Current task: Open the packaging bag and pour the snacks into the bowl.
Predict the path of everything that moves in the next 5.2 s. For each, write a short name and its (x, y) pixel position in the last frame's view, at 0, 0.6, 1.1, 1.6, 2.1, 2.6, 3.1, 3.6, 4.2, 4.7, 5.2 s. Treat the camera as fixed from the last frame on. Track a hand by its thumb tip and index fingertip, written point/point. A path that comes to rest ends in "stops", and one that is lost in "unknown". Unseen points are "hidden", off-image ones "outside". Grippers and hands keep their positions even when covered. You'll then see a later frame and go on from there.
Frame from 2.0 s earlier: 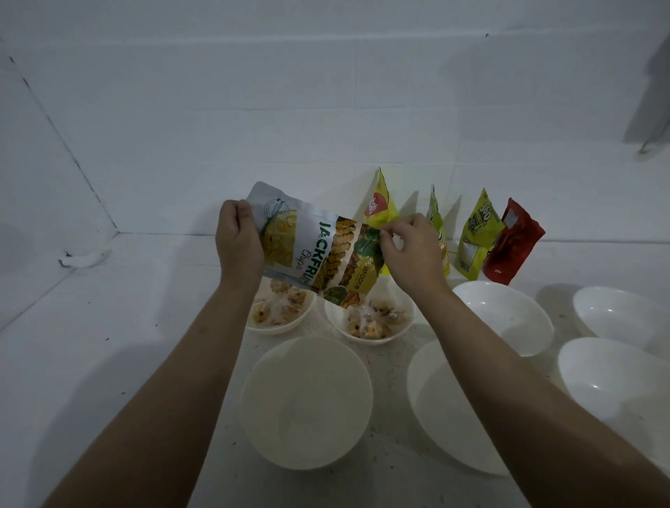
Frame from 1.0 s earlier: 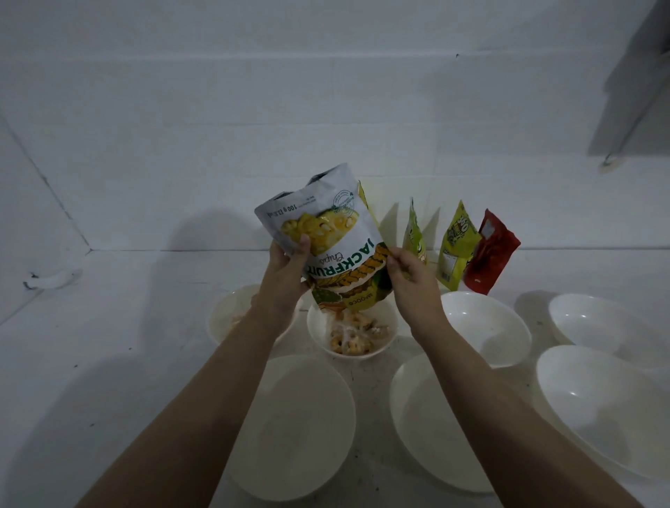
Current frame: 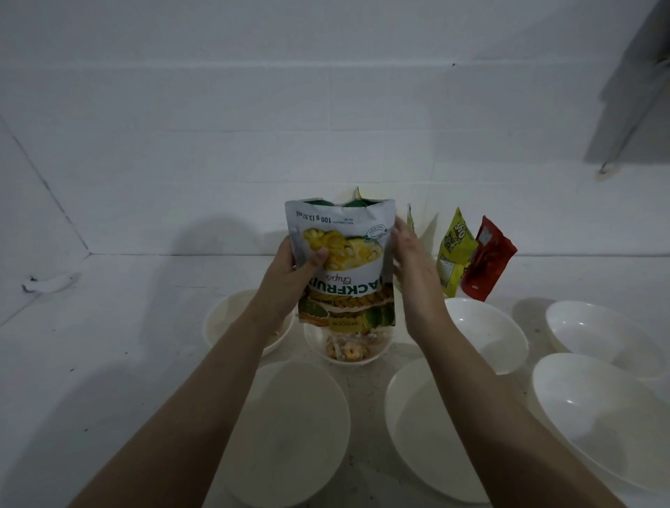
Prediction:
jackfruit chips bag: (343, 264) (350, 263) (353, 271) (353, 249) (353, 258) (331, 242) (277, 234) (307, 214) (463, 278) outside hidden
left hand: (327, 244)/(321, 231) (326, 238)/(328, 226) (321, 230)/(327, 223) (331, 260)/(332, 250) (334, 256)/(334, 245) (305, 225)/(313, 220) (243, 241)/(259, 238) (250, 274)/(252, 257) (367, 311)/(375, 320) outside outside
right hand: (400, 229)/(382, 217) (383, 222)/(382, 222) (390, 225)/(392, 233) (394, 212)/(388, 207) (387, 214)/(383, 209) (352, 280)/(352, 274) (337, 282)/(339, 286) (348, 273)/(345, 282) (505, 379)/(501, 366) outside unknown

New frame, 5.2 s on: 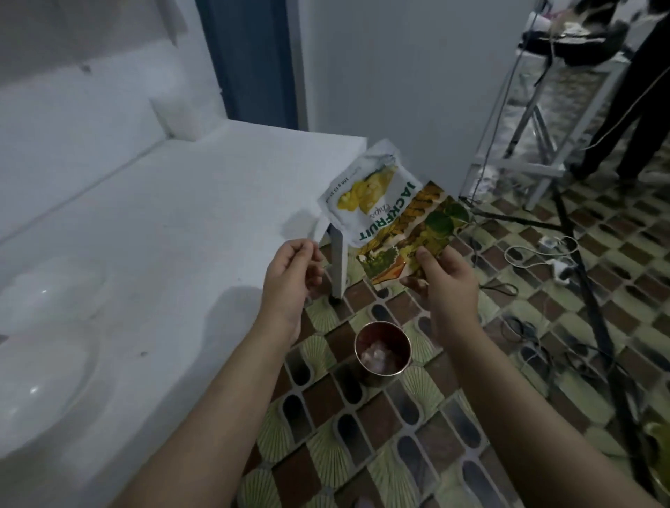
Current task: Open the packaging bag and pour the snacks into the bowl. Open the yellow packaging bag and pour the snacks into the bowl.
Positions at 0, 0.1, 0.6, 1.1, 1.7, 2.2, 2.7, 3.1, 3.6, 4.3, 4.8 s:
jackfruit chips bag: (392, 214) (416, 232) (420, 335) (388, 353) (371, 349) stops
yellow Nabati snack bag: outside outside outside outside outside outside outside outside outside outside (69, 159)
left hand: (309, 247)/(320, 252) (339, 245)/(349, 250) (369, 303)/(375, 304) (361, 336)/(366, 335) (361, 229)/(373, 235) outside/(3, 271) unknown
right hand: (421, 251)/(414, 259) (442, 260)/(438, 267) (436, 337)/(430, 340) (400, 353)/(400, 356) (399, 229)/(389, 241) (56, 201)/(66, 241) outside outside outside outside (55, 122)/(86, 165)

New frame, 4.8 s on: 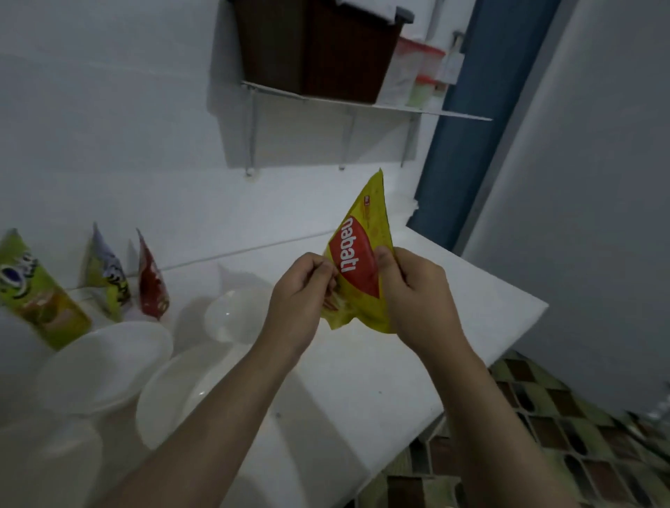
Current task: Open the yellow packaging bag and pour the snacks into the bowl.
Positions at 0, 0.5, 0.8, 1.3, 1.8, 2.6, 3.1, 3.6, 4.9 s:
yellow Nabati snack bag: (359, 262) (386, 351) (379, 352) (379, 354) (380, 352) (378, 356) (377, 356) (373, 340) (152, 272)
left hand: (324, 262)/(336, 279) (382, 306)/(381, 329) (378, 296)/(375, 319) (377, 299)/(376, 317) (378, 296)/(376, 316) (383, 307)/(387, 323) (372, 312)/(378, 324) (374, 301)/(364, 319) (122, 272)/(137, 286)
right hand: (378, 242)/(366, 269) (399, 310)/(420, 335) (390, 297)/(397, 333) (386, 303)/(379, 331) (388, 304)/(398, 335) (383, 315)/(378, 335) (379, 316)/(391, 334) (394, 298)/(408, 317) (250, 248)/(275, 268)

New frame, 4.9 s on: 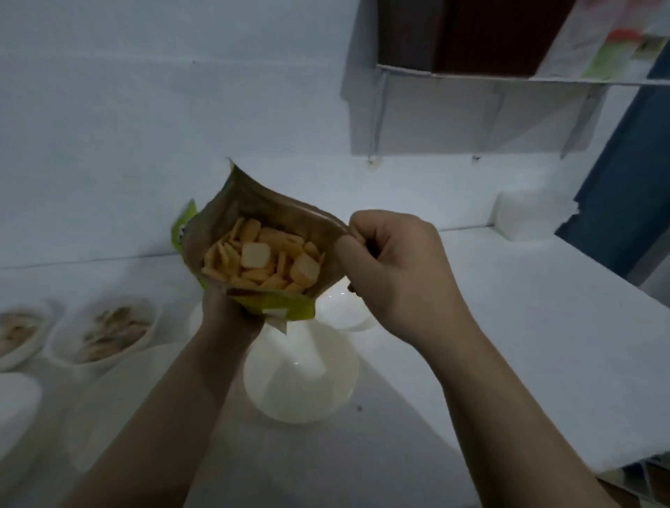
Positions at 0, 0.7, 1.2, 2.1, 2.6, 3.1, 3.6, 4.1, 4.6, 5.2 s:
yellow Nabati snack bag: (264, 249) (107, 264) (137, 265) (159, 269) (163, 265) (155, 264) (129, 266) (157, 261) (251, 255) (304, 259)
left hand: (246, 244)/(257, 258) (30, 251)/(58, 272) (71, 234)/(79, 262) (105, 225)/(94, 254) (99, 219)/(99, 250) (89, 219)/(84, 249) (52, 241)/(56, 271) (78, 234)/(85, 264) (181, 227)/(193, 244) (243, 221)/(249, 252)
right hand: (344, 241)/(367, 266) (141, 203)/(141, 205) (203, 221)/(197, 220) (234, 249)/(230, 255) (241, 251)/(237, 254) (233, 246)/(230, 248) (199, 219)/(197, 217) (229, 212)/(226, 207) (323, 213)/(316, 210) (368, 232)/(360, 237)

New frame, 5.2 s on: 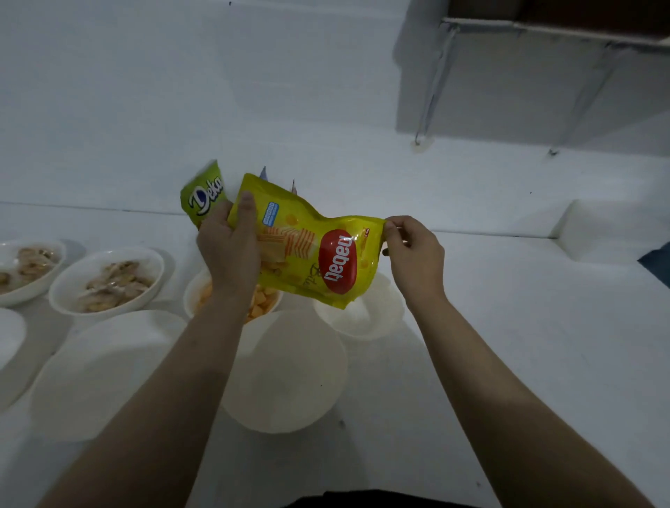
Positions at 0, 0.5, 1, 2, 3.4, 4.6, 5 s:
yellow Nabati snack bag: (309, 245) (316, 243) (317, 241) (315, 235) (375, 217) (361, 234) (379, 217)
left hand: (243, 190)/(246, 228) (270, 183)/(259, 218) (276, 176)/(263, 210) (270, 169)/(258, 205) (340, 193)/(336, 176) (339, 180)/(337, 183) (350, 216)/(348, 198)
right hand: (392, 225)/(381, 229) (392, 238)/(382, 244) (396, 237)/(386, 242) (388, 238)/(383, 243) (437, 197)/(416, 189) (410, 194)/(398, 199) (423, 181)/(416, 188)

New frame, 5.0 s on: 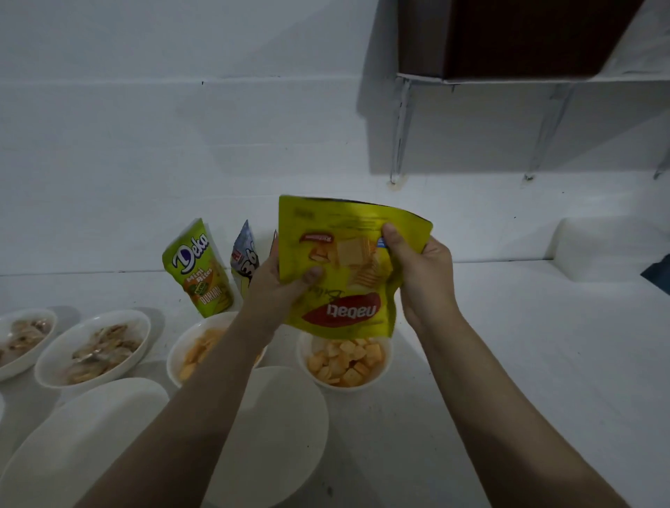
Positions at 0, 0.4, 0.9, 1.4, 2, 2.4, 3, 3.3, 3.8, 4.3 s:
yellow Nabati snack bag: (345, 267) (343, 274) (332, 278) (312, 262) (319, 250) (398, 281) hidden hidden outside outside
left hand: (317, 268)/(317, 249) (318, 284)/(320, 263) (295, 217)/(300, 218) (262, 226)/(269, 223) (249, 236)/(264, 233) (305, 264)/(323, 250) outside outside outside outside
right hand: (383, 229)/(377, 236) (381, 229)/(376, 236) (356, 261)/(354, 259) (357, 279)/(360, 288) (366, 297)/(360, 291) (465, 353)/(458, 329) unknown

